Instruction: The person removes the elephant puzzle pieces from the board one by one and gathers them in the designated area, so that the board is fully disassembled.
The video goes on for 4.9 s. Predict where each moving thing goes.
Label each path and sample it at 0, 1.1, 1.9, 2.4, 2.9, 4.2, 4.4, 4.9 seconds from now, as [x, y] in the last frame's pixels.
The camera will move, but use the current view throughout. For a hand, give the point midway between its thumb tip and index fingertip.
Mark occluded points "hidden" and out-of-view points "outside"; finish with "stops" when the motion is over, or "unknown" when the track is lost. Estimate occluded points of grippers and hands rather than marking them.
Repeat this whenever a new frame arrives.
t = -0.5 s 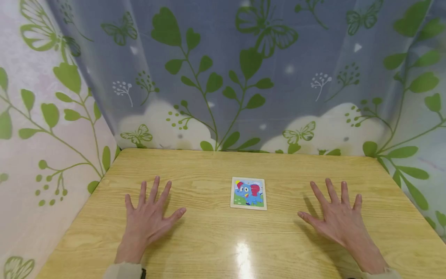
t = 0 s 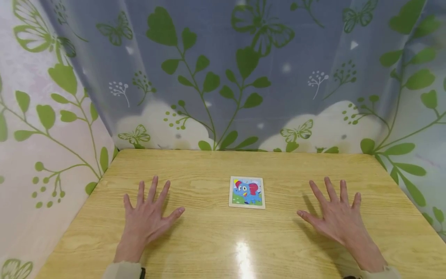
wooden elephant puzzle board: [247, 192] [247, 192] [247, 192] [247, 192] [241, 197] stops
right hand: [300, 193] [270, 185] [260, 181] [258, 181] [251, 186] stops

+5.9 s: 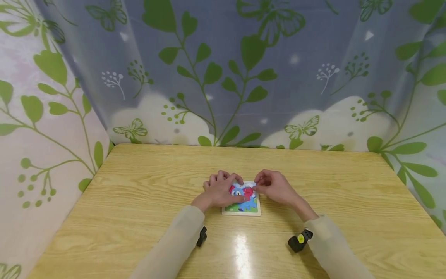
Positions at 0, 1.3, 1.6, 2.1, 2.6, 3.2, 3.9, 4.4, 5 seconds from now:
white and red puzzle piece: [250, 187] [281, 186] [288, 187] [298, 187] [306, 185] [306, 184] [307, 183] [306, 183] hidden
left hand: [243, 188] [242, 191] [242, 197] stops
right hand: [254, 183] [282, 181] [289, 182] [297, 182] [304, 181] [305, 180] [305, 178] [304, 178] [290, 181]

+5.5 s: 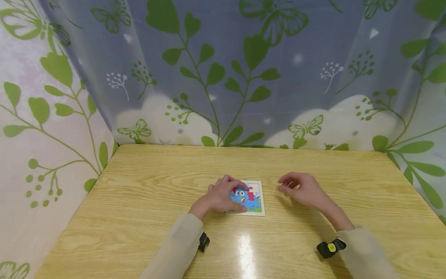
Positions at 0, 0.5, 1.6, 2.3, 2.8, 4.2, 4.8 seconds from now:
right hand: [277, 184] [264, 189] [257, 194] stops

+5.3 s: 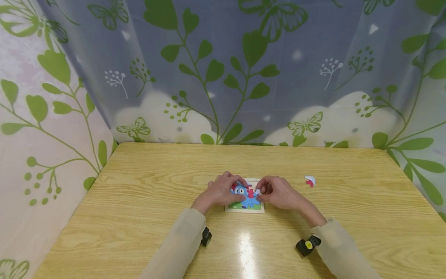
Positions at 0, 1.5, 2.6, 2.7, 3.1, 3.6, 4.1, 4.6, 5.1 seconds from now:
red and blue puzzle piece: [254, 193] [279, 191] [316, 182] [319, 182] [324, 180] stops
right hand: [256, 191] [279, 185] [315, 177] [317, 176] [323, 175] [323, 174] [323, 174] [321, 174] [306, 176]

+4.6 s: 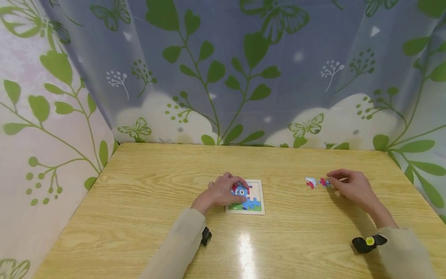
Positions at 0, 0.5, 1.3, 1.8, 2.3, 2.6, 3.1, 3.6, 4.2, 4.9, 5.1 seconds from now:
right hand: [322, 175] [307, 177] [280, 187] [266, 196] [259, 200] [256, 202] [255, 202] [255, 202] [255, 201] stops

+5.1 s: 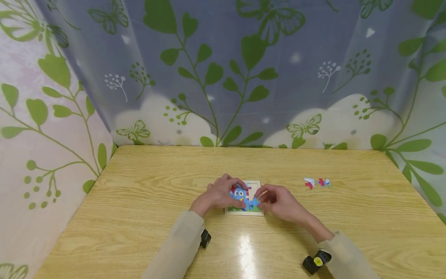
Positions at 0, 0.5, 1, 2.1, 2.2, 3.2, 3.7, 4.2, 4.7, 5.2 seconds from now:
blue and green puzzle piece: [254, 205] [257, 204] [268, 201] [307, 194] [313, 192] [335, 185] [340, 184] stops
right hand: [256, 199] [258, 196] [268, 194] [304, 185] [311, 183] [331, 177] [335, 177] stops

